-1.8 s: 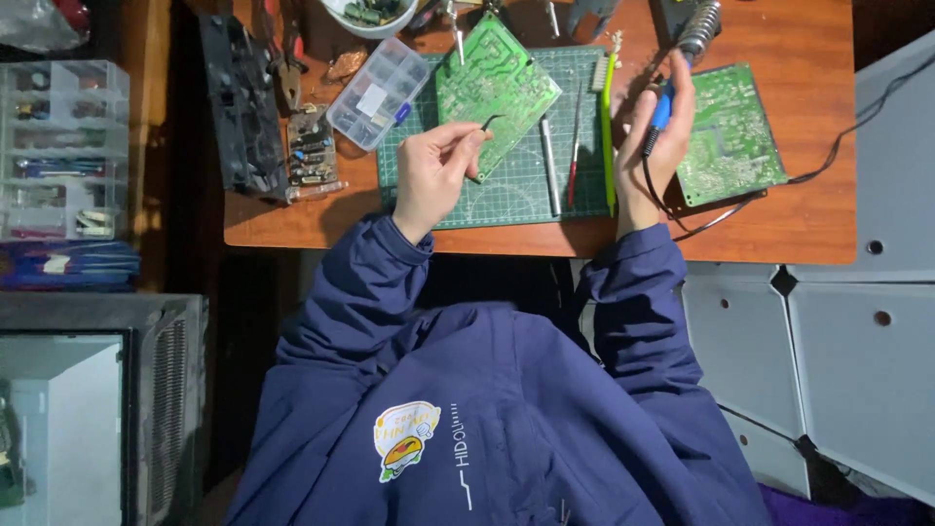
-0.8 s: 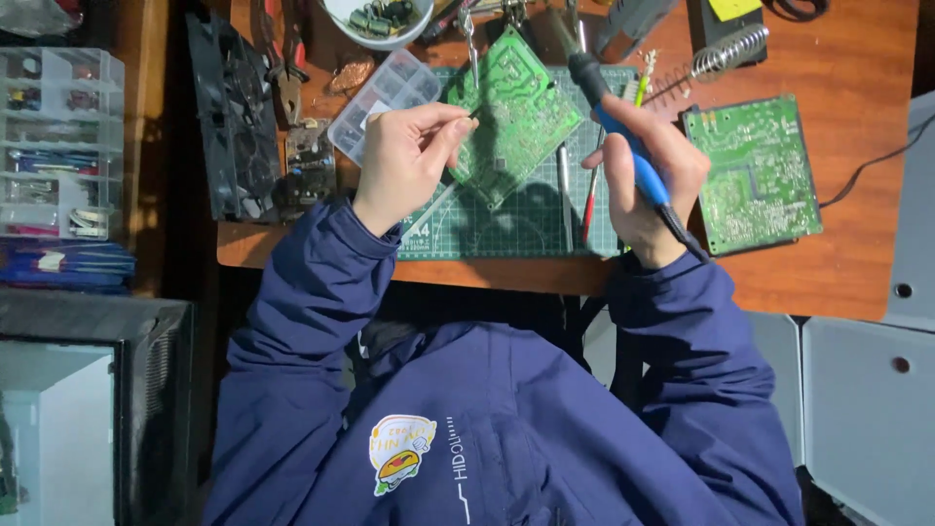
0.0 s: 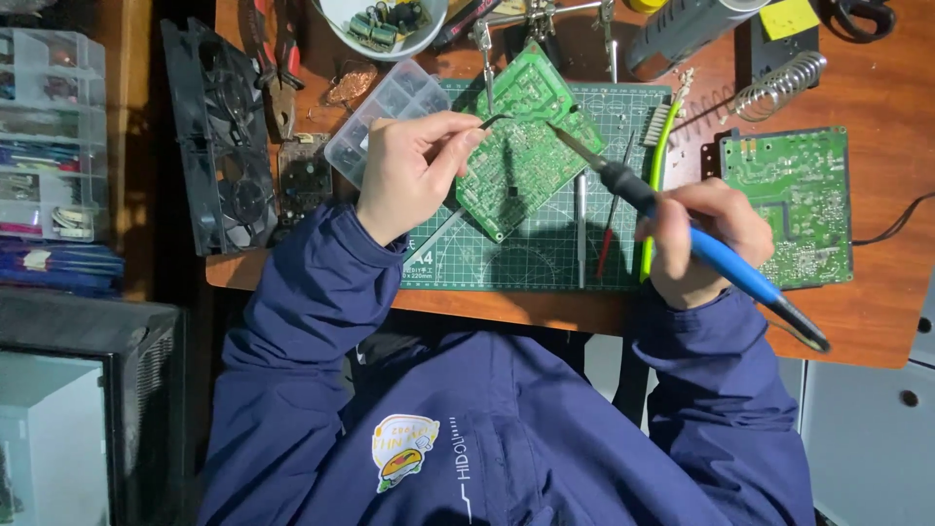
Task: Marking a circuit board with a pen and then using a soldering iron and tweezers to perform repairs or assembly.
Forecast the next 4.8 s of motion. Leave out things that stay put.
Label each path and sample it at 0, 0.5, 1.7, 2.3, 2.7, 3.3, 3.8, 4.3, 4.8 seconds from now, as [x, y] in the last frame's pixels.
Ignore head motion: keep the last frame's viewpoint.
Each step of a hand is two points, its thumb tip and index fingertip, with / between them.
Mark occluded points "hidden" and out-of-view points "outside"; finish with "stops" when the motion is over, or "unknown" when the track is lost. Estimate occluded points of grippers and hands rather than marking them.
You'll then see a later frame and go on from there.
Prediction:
blue soldering iron: [692, 238] [667, 249] [680, 246] [669, 237] [662, 239] [671, 268] [669, 274] [670, 272] [670, 265]
black curved tweezers: [463, 131] [465, 143] [482, 151] [473, 147] [473, 150] [472, 154] [478, 145] stops
left hand: [479, 134]/[485, 127] [483, 144]/[488, 132] [497, 150]/[503, 135] [489, 143]/[492, 135] [488, 146]/[492, 138] [498, 144]/[496, 139] stops
right hand: [671, 200]/[673, 204] [709, 245]/[645, 223] [713, 227]/[663, 224] [679, 209]/[650, 208] [671, 210]/[646, 211] [690, 270]/[658, 249] [690, 280]/[656, 256] [690, 272]/[653, 254] [691, 255]/[652, 241]

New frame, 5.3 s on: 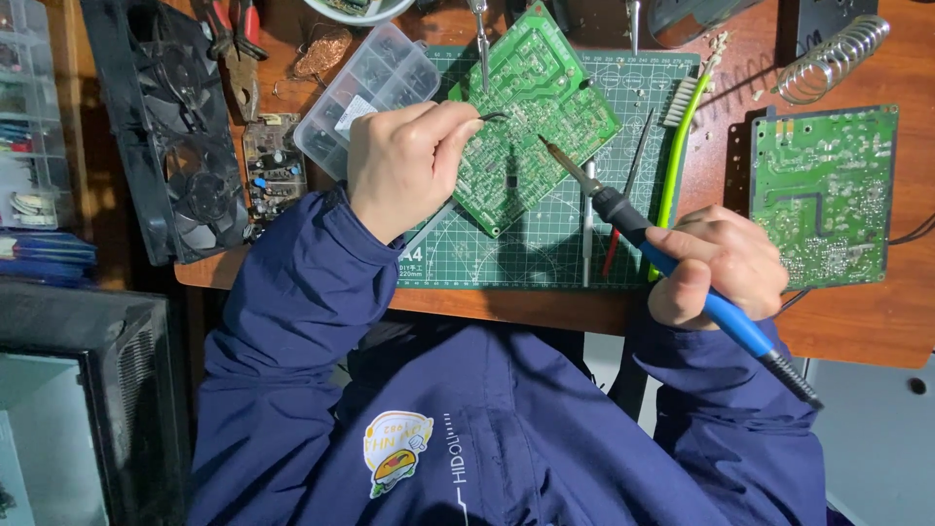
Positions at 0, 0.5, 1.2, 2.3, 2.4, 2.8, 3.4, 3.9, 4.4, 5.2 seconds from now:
blue soldering iron: [673, 269] [664, 264] [658, 256] [674, 222] [670, 225] [672, 230] [667, 234] stops
right hand: [694, 258]/[657, 236] [679, 249]/[648, 232] [669, 236]/[637, 221] [643, 225]/[663, 200] [656, 211]/[666, 209] [688, 213]/[658, 206] [684, 213]/[650, 204] [667, 202]/[642, 203] stops

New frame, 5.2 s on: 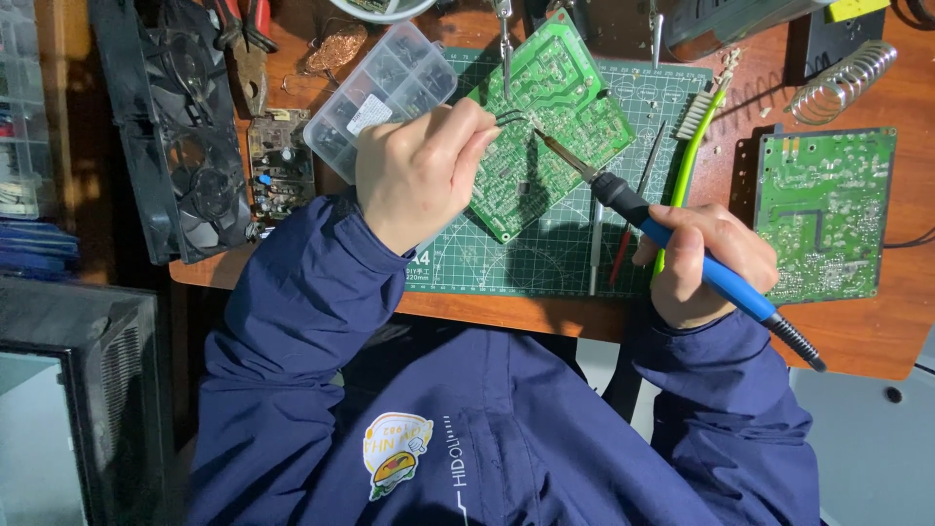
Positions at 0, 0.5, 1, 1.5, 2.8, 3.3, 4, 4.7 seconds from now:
left hand: [491, 122]/[478, 134] [492, 123]/[479, 135] [502, 137]/[487, 147] [490, 131]/[497, 147] [506, 141]/[500, 142] stops
right hand: [684, 215]/[655, 214] [680, 215]/[652, 214] [698, 224]/[665, 217] [697, 229]/[668, 221] [695, 229]/[662, 220] stops

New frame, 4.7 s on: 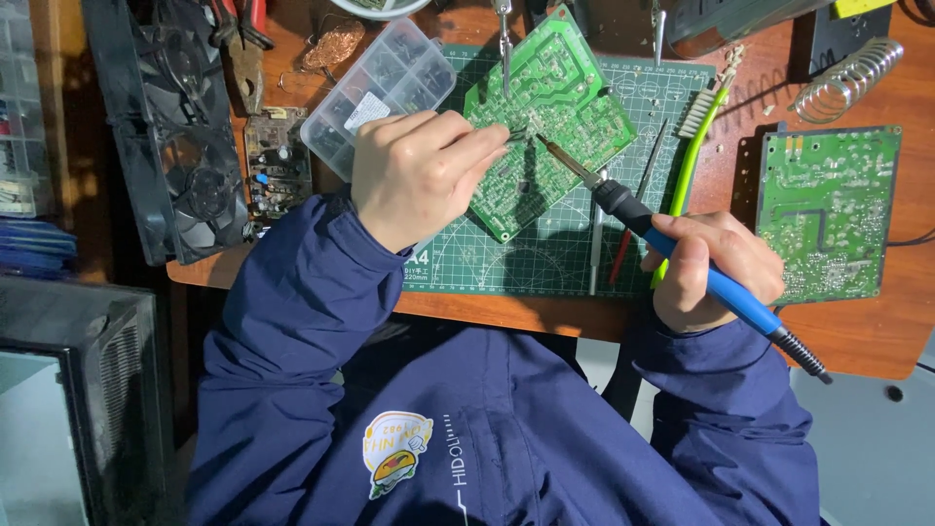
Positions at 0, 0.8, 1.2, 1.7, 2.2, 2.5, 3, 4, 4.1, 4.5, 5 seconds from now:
blue soldering iron: [675, 251] [673, 251] [672, 251] [673, 250] [669, 249] [671, 250] [669, 250] [666, 247] [665, 247] [660, 253] [656, 254]
left hand: [505, 137]/[500, 141] [509, 137]/[507, 136] [506, 140]/[504, 140] [507, 139]/[506, 137] [509, 138]/[507, 134] [505, 137]/[501, 139] [509, 138]/[505, 136] [506, 133]/[504, 129] [505, 131]/[503, 130] [504, 126]/[503, 119] [507, 130]/[504, 121]
right hand: [692, 227]/[661, 218] [687, 225]/[657, 216] [688, 226]/[658, 217] [687, 226]/[657, 217] [684, 227]/[654, 218] [686, 226]/[658, 217] [685, 224]/[656, 218] [678, 224]/[652, 214] [679, 225]/[652, 215] [673, 238]/[646, 223] [666, 239]/[641, 224]

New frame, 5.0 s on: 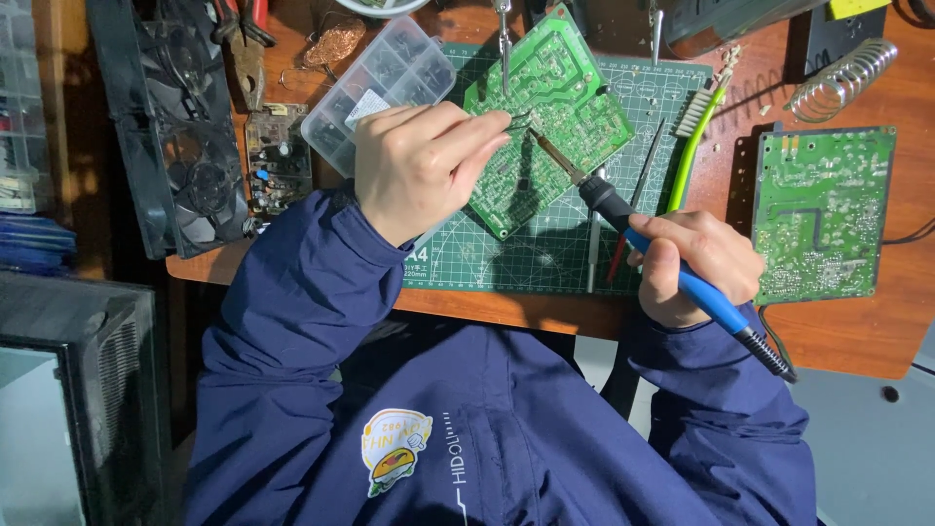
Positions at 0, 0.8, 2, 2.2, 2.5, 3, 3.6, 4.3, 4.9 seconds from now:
blue soldering iron: [653, 251] [653, 250] [692, 180] [733, 180] [679, 210] [655, 232] [670, 237] [684, 229] [677, 235]
black curved tweezers: [481, 129] [482, 128] [459, 110] [471, 104] [471, 115] [469, 120] [465, 130] [477, 173] [470, 158]
left hand: [507, 128]/[504, 119] [507, 131]/[506, 120] [501, 109]/[497, 85] [499, 108]/[496, 84] [495, 120]/[493, 92] [494, 131]/[505, 101] [491, 140]/[496, 108] [502, 193]/[450, 181] [496, 176]/[443, 171]
right hand: [664, 237]/[638, 222] [664, 232]/[640, 220] [727, 189]/[682, 139] [702, 157]/[715, 165] [702, 216]/[656, 172] [619, 207]/[619, 189] [658, 213]/[647, 191] [661, 197]/[650, 182] [648, 199]/[635, 190]

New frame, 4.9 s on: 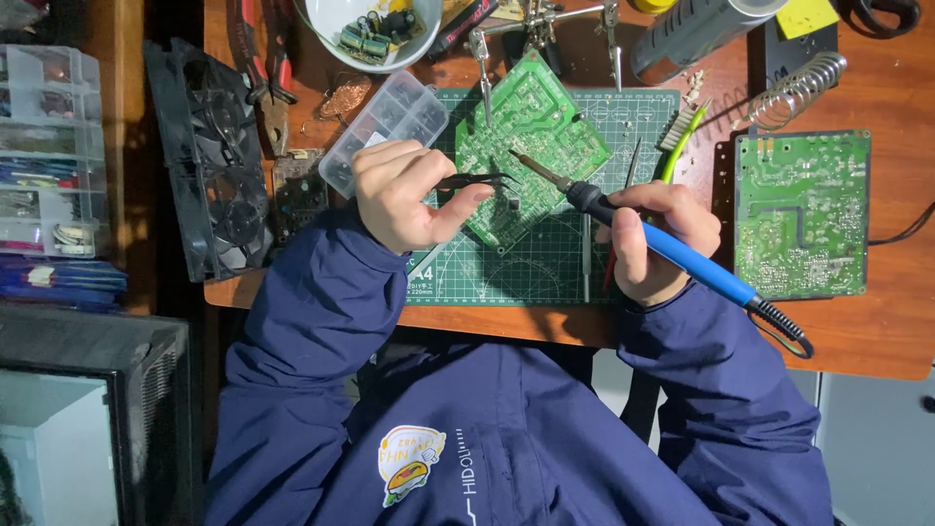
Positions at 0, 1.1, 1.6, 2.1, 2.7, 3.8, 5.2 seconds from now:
blue soldering iron: [653, 238] [658, 254] [653, 253] [647, 262] [639, 254] stops
black curved tweezers: [460, 181] [453, 154] [454, 141] [461, 142] stops
left hand: [482, 194]/[439, 195] [477, 158]/[442, 163] [476, 143]/[462, 137] [476, 150]/[465, 135] [475, 149]/[464, 138] [476, 151]/[464, 139] [475, 156]/[463, 147]
right hand: [622, 208]/[612, 201] [632, 222]/[635, 220] [631, 218]/[627, 218] [619, 227]/[616, 226] [609, 221]/[605, 217] [609, 219]/[602, 213] [607, 213]/[596, 210]

